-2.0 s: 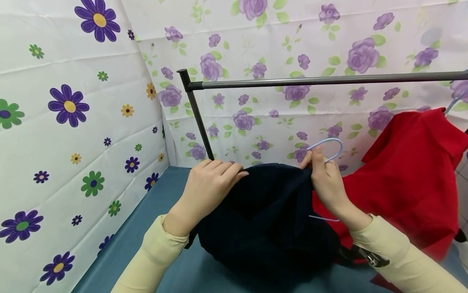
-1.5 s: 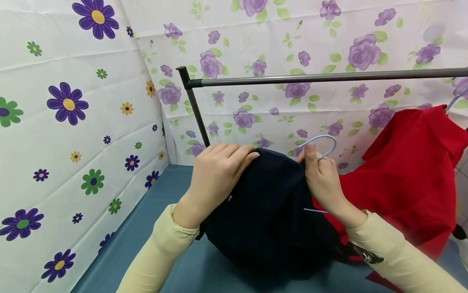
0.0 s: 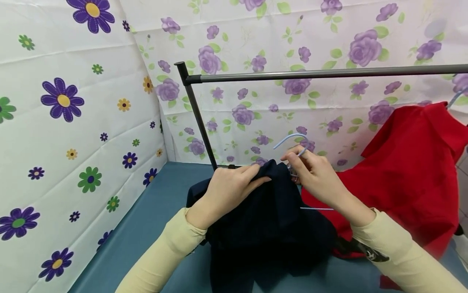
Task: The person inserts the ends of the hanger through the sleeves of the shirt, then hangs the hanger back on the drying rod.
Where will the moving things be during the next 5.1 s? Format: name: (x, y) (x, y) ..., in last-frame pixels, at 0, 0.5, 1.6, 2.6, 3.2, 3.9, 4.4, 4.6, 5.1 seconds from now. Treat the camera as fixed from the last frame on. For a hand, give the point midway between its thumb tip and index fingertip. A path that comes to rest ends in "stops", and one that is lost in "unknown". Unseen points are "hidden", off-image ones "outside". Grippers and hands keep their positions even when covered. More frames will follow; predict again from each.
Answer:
light blue wire hanger: (291, 166) (291, 168) (278, 161) (253, 150) (238, 149) (234, 153) (233, 149) (234, 150) (237, 155)
left hand: (256, 180) (256, 182) (245, 178) (230, 169) (218, 167) (214, 174) stops
right hand: (281, 158) (287, 164) (297, 180) (307, 200) (314, 187) (324, 177) (320, 177) (311, 184) (303, 188)

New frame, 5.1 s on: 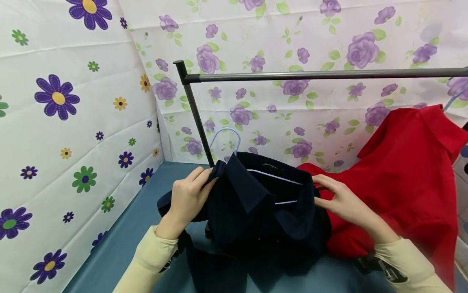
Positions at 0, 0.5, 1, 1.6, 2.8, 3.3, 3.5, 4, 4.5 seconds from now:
navy blue button-up shirt: (256, 224) (256, 226) (259, 226) (259, 231) (259, 233) (260, 230) (259, 230) (264, 229) (267, 232)
light blue wire hanger: (235, 155) (237, 156) (252, 163) (251, 164) (240, 165) (241, 169) (245, 170) (243, 166) (252, 173)
left hand: (216, 174) (217, 177) (227, 181) (232, 182) (225, 183) (226, 187) (229, 188) (227, 183) (231, 188)
right hand: (302, 189) (303, 190) (294, 183) (282, 186) (315, 189) (311, 173) (303, 166) (288, 171) (293, 187)

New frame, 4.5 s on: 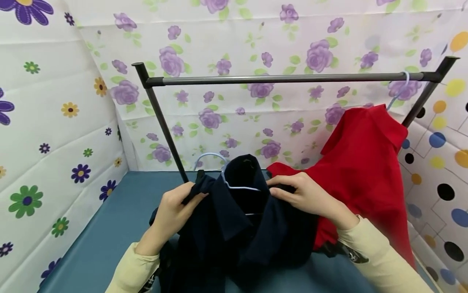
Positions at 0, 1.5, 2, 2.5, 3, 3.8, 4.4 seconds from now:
navy blue button-up shirt: (241, 236) (235, 235) (236, 235) (238, 238) (243, 237) (249, 228) (267, 213)
light blue wire hanger: (224, 177) (268, 168) (268, 167) (268, 169) (258, 161) (271, 145) (296, 121)
left hand: (203, 195) (152, 193) (164, 178) (184, 192) (172, 189) (176, 182) (208, 205)
right hand: (265, 188) (297, 188) (298, 189) (301, 192) (304, 189) (321, 184) (343, 170)

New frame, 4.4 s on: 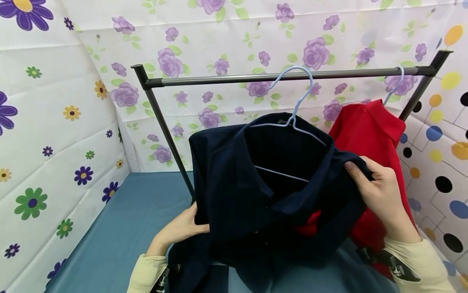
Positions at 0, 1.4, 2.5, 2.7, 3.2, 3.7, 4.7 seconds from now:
navy blue button-up shirt: (267, 210) (305, 182) (318, 186) (319, 189) (323, 186) (328, 186) (335, 185)
light blue wire hanger: (293, 119) (356, 91) (371, 103) (372, 105) (376, 105) (382, 106) (383, 106)
left hand: (209, 203) (242, 183) (257, 181) (258, 181) (262, 180) (264, 175) (267, 174)
right hand: (340, 165) (384, 150) (397, 159) (397, 160) (402, 161) (409, 161) (411, 161)

